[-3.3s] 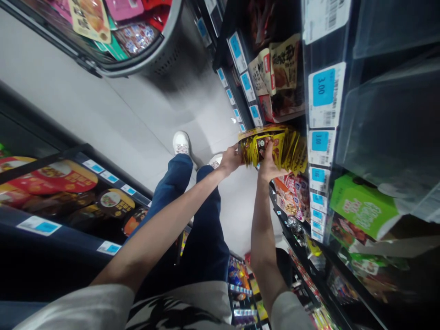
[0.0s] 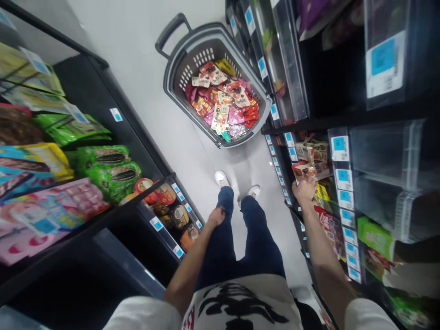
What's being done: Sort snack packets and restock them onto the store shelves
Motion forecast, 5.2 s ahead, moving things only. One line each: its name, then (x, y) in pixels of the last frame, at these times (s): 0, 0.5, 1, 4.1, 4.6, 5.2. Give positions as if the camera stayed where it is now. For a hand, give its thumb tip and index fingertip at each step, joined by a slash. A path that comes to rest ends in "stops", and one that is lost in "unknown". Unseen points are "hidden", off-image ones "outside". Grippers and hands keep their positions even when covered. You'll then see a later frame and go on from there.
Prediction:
bunch of cream and red snack packets: (224, 84) (224, 84) (222, 91) (212, 105) hidden hidden
left hand: (223, 213)/(226, 211) (219, 166)/(223, 165) (199, 93)/(197, 89) (204, 98)/(216, 101) unknown
right hand: (296, 183)/(298, 180) (249, 150)/(251, 145) (242, 101)/(245, 97) (215, 81)/(215, 93) unknown

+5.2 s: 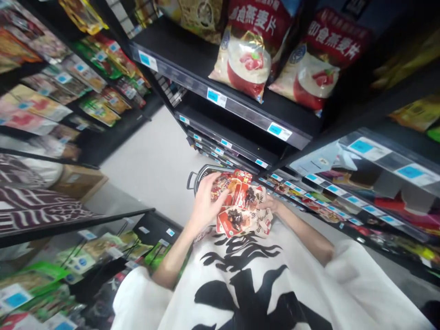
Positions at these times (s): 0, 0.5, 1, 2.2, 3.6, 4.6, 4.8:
bunch of cream and red snack packets: (242, 205) (228, 222) (220, 231) (218, 241) (211, 235) (217, 234) (221, 235)
left hand: (228, 191)/(227, 178) (226, 194)/(222, 200) unknown
right hand: (256, 209)/(250, 200) (242, 226)/(234, 208) (230, 242)/(225, 216) (223, 223)/(221, 223) (222, 247)/(228, 220) (222, 248)/(226, 224) (224, 251)/(229, 226)

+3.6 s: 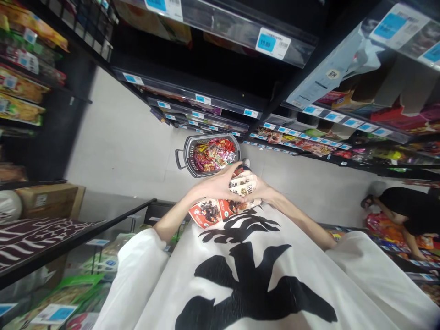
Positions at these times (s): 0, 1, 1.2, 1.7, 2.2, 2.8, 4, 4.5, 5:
bunch of cream and red snack packets: (227, 197) (234, 193) (238, 192) (245, 186) (250, 197) (250, 200) (246, 206) (245, 206) (241, 202)
red-orange snack packet: hidden (232, 178) (235, 176) (244, 171) (253, 183) (247, 186) hidden (249, 181) (285, 180)
left hand: (244, 203)/(243, 163) (218, 187)/(215, 182) (221, 190)/(224, 181) (245, 199)/(236, 175) (240, 209)/(245, 194) (238, 214)/(242, 203) (243, 223)/(245, 208) (238, 216)/(240, 207) (233, 206)/(235, 192)
right hand: (242, 203)/(238, 178) (243, 204)/(238, 183) (246, 205)/(242, 182) (247, 202)/(245, 178) (277, 180)/(259, 184) (263, 182)/(250, 187) unknown

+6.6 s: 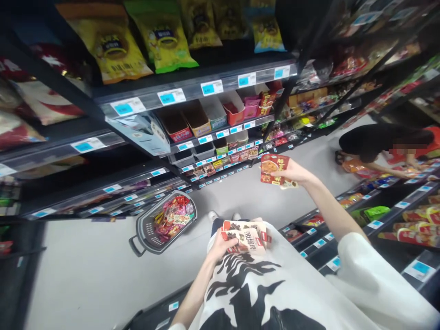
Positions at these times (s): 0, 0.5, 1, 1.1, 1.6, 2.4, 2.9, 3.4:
bunch of cream and red snack packets: (245, 236) (249, 215) (240, 187) (242, 185) (244, 170) (252, 169) (245, 172) (223, 196)
red-orange snack packet: (274, 169) (273, 142) (271, 116) (272, 113) (281, 96) hidden hidden hidden
cream and gold snack packet: (285, 182) hidden hidden hidden (286, 103) (282, 89) (270, 108) (230, 147)
left hand: (238, 240)/(237, 230) (242, 216)/(240, 210) (235, 187)/(235, 185) (235, 184)/(235, 182) (240, 169)/(236, 168) (248, 170)/(244, 169) (241, 173)/(237, 172) (216, 199)/(214, 194)
right hand: (268, 176)/(264, 163) (273, 149)/(270, 143) (279, 118)/(276, 115) (280, 113)/(278, 110) (280, 95)/(278, 97) (263, 86)/(259, 89) (265, 104)/(262, 104) (228, 145)/(230, 142)

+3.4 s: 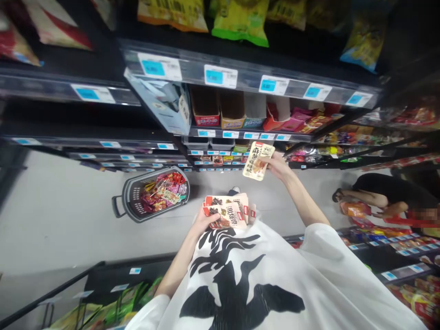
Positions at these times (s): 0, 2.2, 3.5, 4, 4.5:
bunch of cream and red snack packets: (228, 212) hidden (188, 227) (178, 259) (176, 236)
cream and gold snack packet: (258, 160) (193, 159) hidden hidden hidden
right hand: (258, 159)/(260, 154) (199, 168)/(197, 163) (193, 236)/(191, 222) (202, 263)/(184, 233) (181, 248)/(179, 236)

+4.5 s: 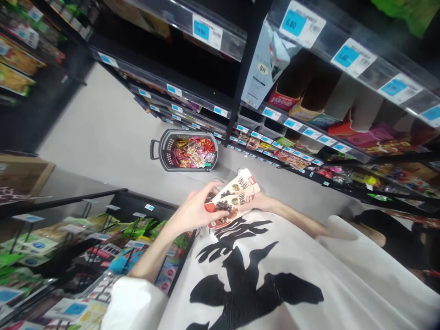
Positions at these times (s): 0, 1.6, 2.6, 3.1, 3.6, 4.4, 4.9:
bunch of cream and red snack packets: (232, 199) (227, 208) (242, 184) (243, 184) (242, 185) (242, 188) (246, 187)
left hand: (228, 211)/(225, 189) (238, 211)/(241, 187) (238, 179)/(229, 169) (233, 181)/(228, 171) (232, 183)/(221, 174) (236, 182)/(223, 175) (236, 177)/(227, 174)
right hand: (237, 211)/(229, 200) (238, 201)/(237, 195) (247, 174)/(244, 174) (253, 172)/(253, 172) (246, 181)/(248, 176) (246, 186)/(246, 178) (249, 186)/(248, 176)

